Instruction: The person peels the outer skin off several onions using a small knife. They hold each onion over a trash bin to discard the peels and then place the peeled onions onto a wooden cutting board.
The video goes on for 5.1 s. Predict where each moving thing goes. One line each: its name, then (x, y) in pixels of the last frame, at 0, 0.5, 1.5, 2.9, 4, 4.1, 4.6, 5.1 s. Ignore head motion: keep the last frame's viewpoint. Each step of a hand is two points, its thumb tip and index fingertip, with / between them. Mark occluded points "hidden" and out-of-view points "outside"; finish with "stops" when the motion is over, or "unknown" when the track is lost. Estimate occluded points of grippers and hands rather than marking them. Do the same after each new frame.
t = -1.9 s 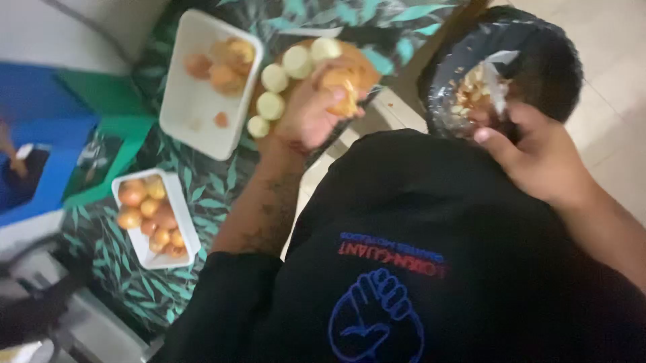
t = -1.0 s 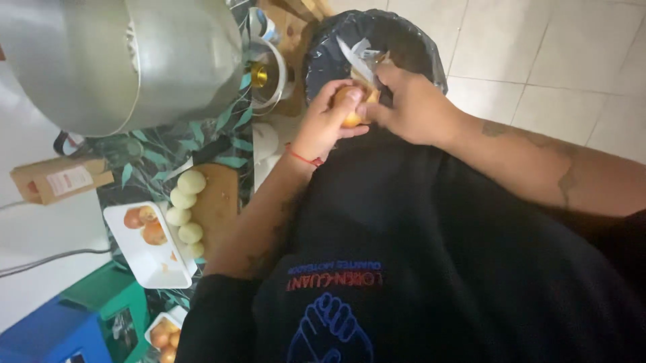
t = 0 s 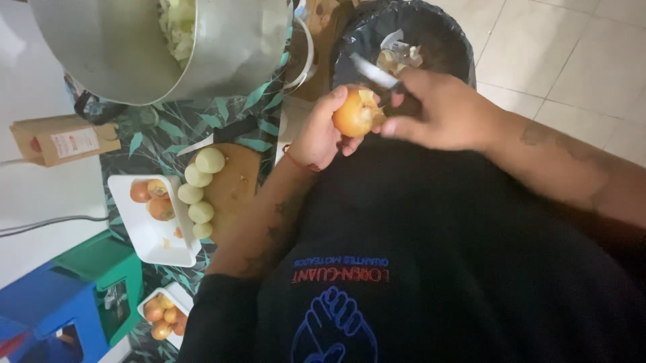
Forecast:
small paring knife: (384, 79) (397, 102) (442, 94) (428, 89) (423, 128) (416, 126) (417, 108) (420, 93)
yellow onion: (356, 113) (392, 129) (423, 112) (406, 137) (438, 164) (439, 153) (431, 119) (419, 114)
left hand: (343, 88)/(375, 99) (373, 78)/(397, 124) (409, 102)/(418, 89) (413, 181)/(396, 104) (439, 205)/(442, 125) (442, 194)/(441, 111) (440, 132)/(421, 102) (432, 136)/(403, 97)
right hand: (386, 132)/(397, 105) (393, 165)/(427, 118) (464, 111)/(463, 145) (444, 130)/(441, 109) (436, 198)/(458, 144) (431, 185)/(447, 144) (442, 132)/(460, 155) (446, 112)/(456, 143)

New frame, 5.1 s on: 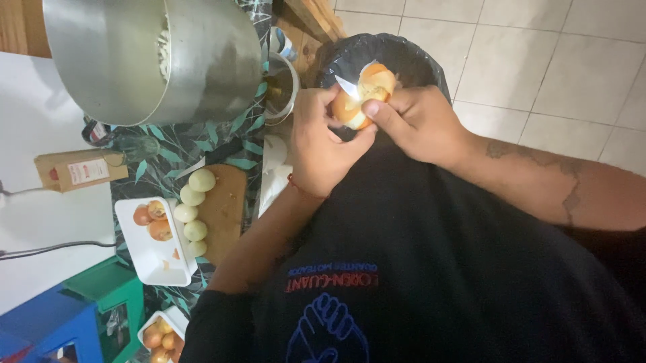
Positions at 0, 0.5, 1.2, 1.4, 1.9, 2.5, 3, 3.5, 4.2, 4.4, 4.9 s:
small paring knife: (351, 90) (360, 97) (372, 106) (356, 124) (360, 129) (355, 144) (377, 79) (406, 59) (391, 74) (390, 73) (395, 67)
yellow onion: (354, 108) (336, 114) (335, 126) (339, 126) (344, 133) (347, 126) (369, 125) (383, 100) (375, 117) (374, 115) (379, 108)
left hand: (370, 127)/(337, 94) (354, 133)/(332, 90) (349, 144)/(322, 104) (352, 144)/(327, 103) (359, 142)/(336, 109) (352, 146)/(350, 138) (360, 147)/(363, 153) (353, 132)/(351, 117) (346, 139)/(349, 111) (349, 137)/(350, 112) (361, 128)/(351, 115)
right hand: (373, 103)/(391, 131) (389, 91)/(413, 107) (386, 122)/(388, 119) (376, 140)/(384, 133) (369, 143)/(394, 142) (364, 152)/(377, 149) (373, 130)/(366, 115) (392, 94)/(391, 94) (371, 138)/(390, 104) (371, 134)/(386, 98) (373, 126)/(394, 100)

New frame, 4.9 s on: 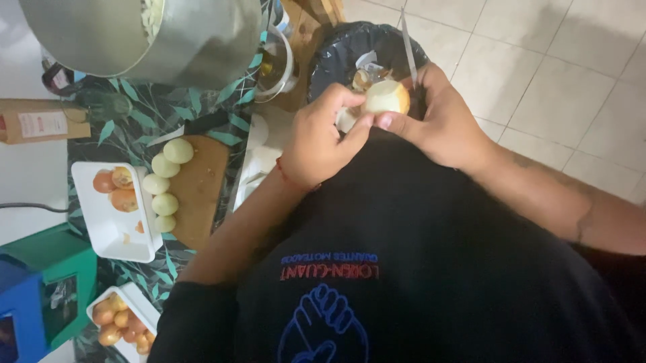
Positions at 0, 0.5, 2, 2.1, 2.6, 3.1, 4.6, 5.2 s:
small paring knife: (411, 61) (413, 59) (421, 56) (416, 51) (421, 37) (424, 41) (405, 67) (405, 65)
yellow onion: (388, 101) (388, 103) (393, 94) (397, 94) (406, 84) (401, 88) (385, 115) (383, 110)
left hand: (368, 118)/(359, 103) (354, 111)/(352, 108) (360, 99)/(355, 104) (362, 100)/(360, 102) (363, 100)/(351, 101) (366, 101)/(361, 96) (348, 112)/(361, 99) (358, 115)/(357, 107)
right hand: (379, 118)/(403, 94) (381, 118)/(405, 95) (398, 95)/(402, 89) (408, 85)/(395, 84) (413, 76)/(386, 90) (394, 101)/(398, 74) (366, 145)/(386, 88) (372, 136)/(381, 88)

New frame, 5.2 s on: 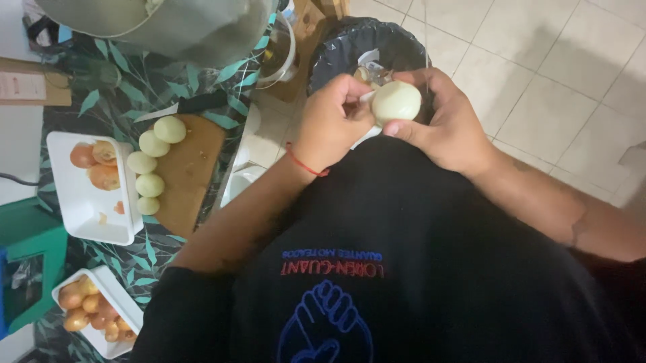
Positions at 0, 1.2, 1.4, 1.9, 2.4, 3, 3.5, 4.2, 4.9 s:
small paring knife: (427, 58) (459, 49) (446, 72) (364, 105) (265, 142) (232, 147) (259, 153) (281, 145) (395, 119)
yellow onion: (396, 104) (442, 83) (422, 105) (287, 144) (160, 226) stops
left hand: (370, 107)/(369, 98) (368, 100)/(367, 84) (389, 97)/(392, 88) (279, 148)/(286, 132) (165, 224)/(153, 222) (102, 210)/(94, 200) (99, 201)/(93, 204) (98, 205)/(105, 204) (334, 98)/(331, 110)
right hand: (386, 128)/(397, 80) (474, 69)/(420, 91) (428, 98)/(420, 112) (362, 141)/(361, 131) (268, 172)/(276, 162) (235, 177)/(246, 169) (255, 182)/(270, 174) (277, 173)/(287, 165) (389, 145)/(391, 144)

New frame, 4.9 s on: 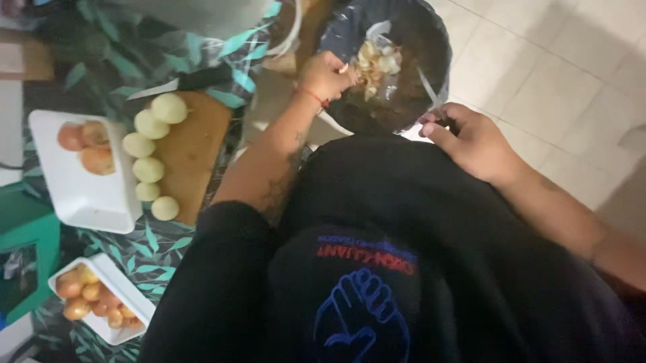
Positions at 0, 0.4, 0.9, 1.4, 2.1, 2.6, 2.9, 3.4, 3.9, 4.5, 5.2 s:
small paring knife: (434, 97) (504, 95) (460, 98) (360, 94) (332, 109) (376, 88) (381, 100) (390, 103) (410, 55) outside (434, 9)
yellow onion: (97, 159) (97, 159) (97, 159) (97, 159) (95, 164) (75, 168) (224, 136) (399, 130) (412, 68) (422, 31) outside
left hand: (355, 72)/(351, 86) (369, 67)/(356, 54) (353, 68)/(345, 74) (152, 127)/(151, 122) (94, 163)/(102, 168) (63, 185)/(76, 157) (195, 113)/(237, 99) (404, 80)/(423, 99) (415, 12)/(420, 46) outside/(434, 4) outside
right hand: (427, 126)/(426, 125) (490, 119)/(483, 126) (447, 124)/(443, 127) (353, 127)/(359, 126) (323, 142)/(339, 136) (373, 118)/(378, 118) (393, 117)/(379, 117) (395, 175)/(432, 110) (413, 114)/(451, 72) (444, 29)/(440, 58) (415, 107)/(416, 104)

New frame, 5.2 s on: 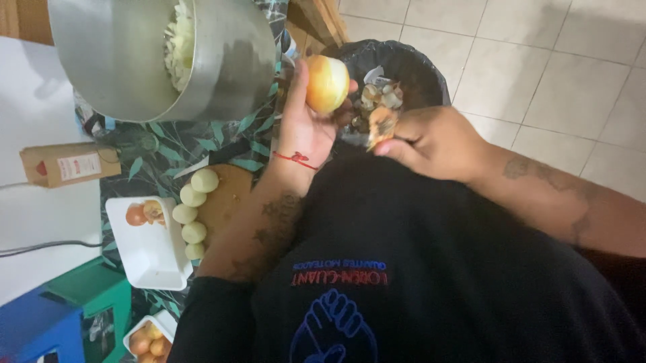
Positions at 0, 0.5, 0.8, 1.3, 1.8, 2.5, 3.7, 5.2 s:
small paring knife: (385, 75) (389, 78) (392, 80) (420, 57) (413, 75) (396, 104) hidden (388, 107)
yellow onion: (325, 84) (328, 92) (339, 101) (373, 99) (384, 102) (407, 122) (371, 99) (371, 111)
left hand: (298, 65)/(332, 65) (323, 91)/(329, 71) (353, 117)/(342, 75) (379, 126)/(362, 77) (378, 131)/(373, 78) (381, 164)/(395, 95) (384, 118)/(353, 75) (384, 132)/(368, 80)
right hand: (380, 155)/(387, 149) (407, 114)/(412, 94) (405, 96)/(405, 109) (415, 78)/(405, 92) (429, 96)/(422, 105) (396, 165)/(421, 117) (423, 89)/(430, 125) (404, 128)/(406, 116)

